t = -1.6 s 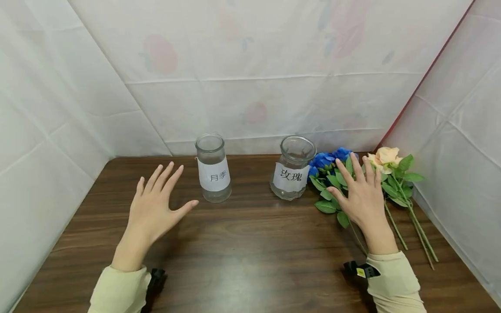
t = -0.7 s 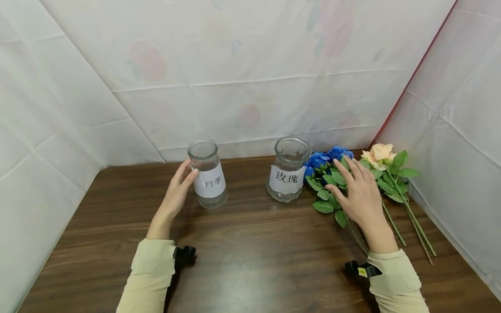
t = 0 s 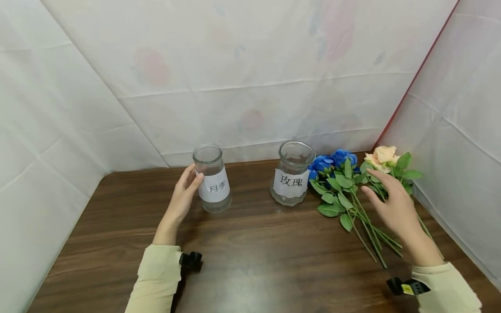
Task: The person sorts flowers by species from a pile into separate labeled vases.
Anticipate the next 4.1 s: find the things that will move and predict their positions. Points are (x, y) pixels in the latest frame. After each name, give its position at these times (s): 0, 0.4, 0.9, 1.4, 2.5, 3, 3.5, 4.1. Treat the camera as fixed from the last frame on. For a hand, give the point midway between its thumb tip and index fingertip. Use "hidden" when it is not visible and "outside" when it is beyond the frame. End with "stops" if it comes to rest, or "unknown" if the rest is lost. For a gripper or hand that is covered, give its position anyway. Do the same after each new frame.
large open peach rose: (398, 177) (398, 177) (398, 177) (399, 184) (409, 171) (417, 158) (402, 151) (364, 135)
right hand: (359, 179) (394, 183) (411, 198) (409, 210) (417, 204) (411, 193) (381, 182) (330, 164)

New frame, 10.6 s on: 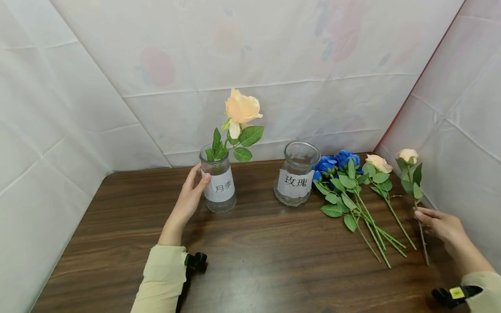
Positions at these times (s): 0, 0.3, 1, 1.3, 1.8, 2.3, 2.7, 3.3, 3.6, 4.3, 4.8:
peach rosebud with dark stem: (410, 194) (410, 189) (408, 170) (396, 164) (376, 148) (336, 133) (309, 122) (285, 116) (271, 121) (240, 118) (237, 123)

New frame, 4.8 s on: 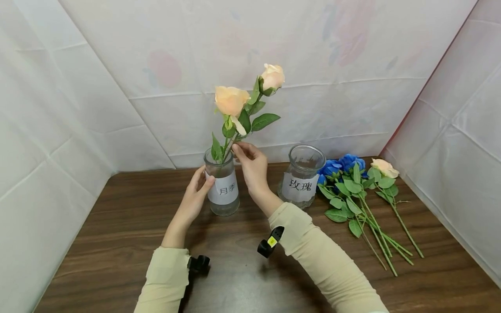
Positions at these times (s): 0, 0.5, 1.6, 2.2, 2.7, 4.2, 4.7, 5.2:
peach rose with light green stem: (392, 203) (392, 203) (392, 203) (392, 203) (392, 203) (392, 200) (396, 192) (404, 176)
right hand: (226, 145) (244, 160) (338, 189) (376, 195) (390, 199) (398, 208) unknown

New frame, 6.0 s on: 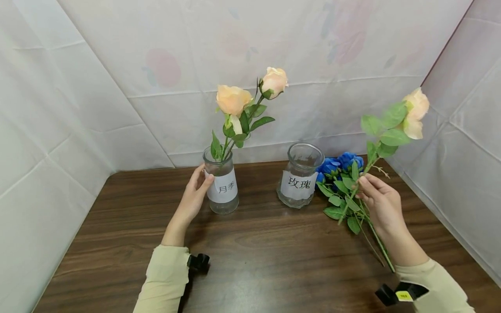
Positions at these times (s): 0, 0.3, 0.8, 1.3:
peach rose with light green stem: (375, 155) (356, 148) (323, 134) hidden
right hand: (355, 178) (336, 169) (299, 151) unknown

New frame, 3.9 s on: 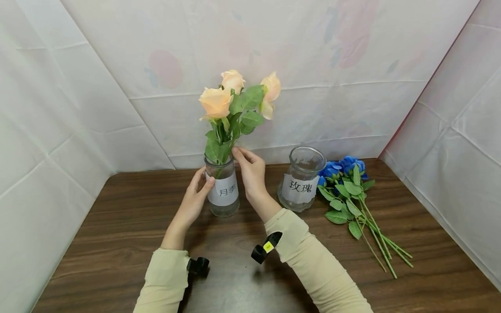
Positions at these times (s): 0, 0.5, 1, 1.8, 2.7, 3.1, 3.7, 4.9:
blue rose: (361, 199) (361, 199) (361, 199) (361, 199) (361, 199) (361, 199) (361, 199) (378, 192)
left hand: (204, 171) (202, 171) (190, 169) (225, 190) (280, 175) (287, 168) (294, 166) (297, 169)
right hand: (226, 148) (236, 159) (261, 174) (324, 199) (373, 213) (378, 213) (372, 211) (370, 203)

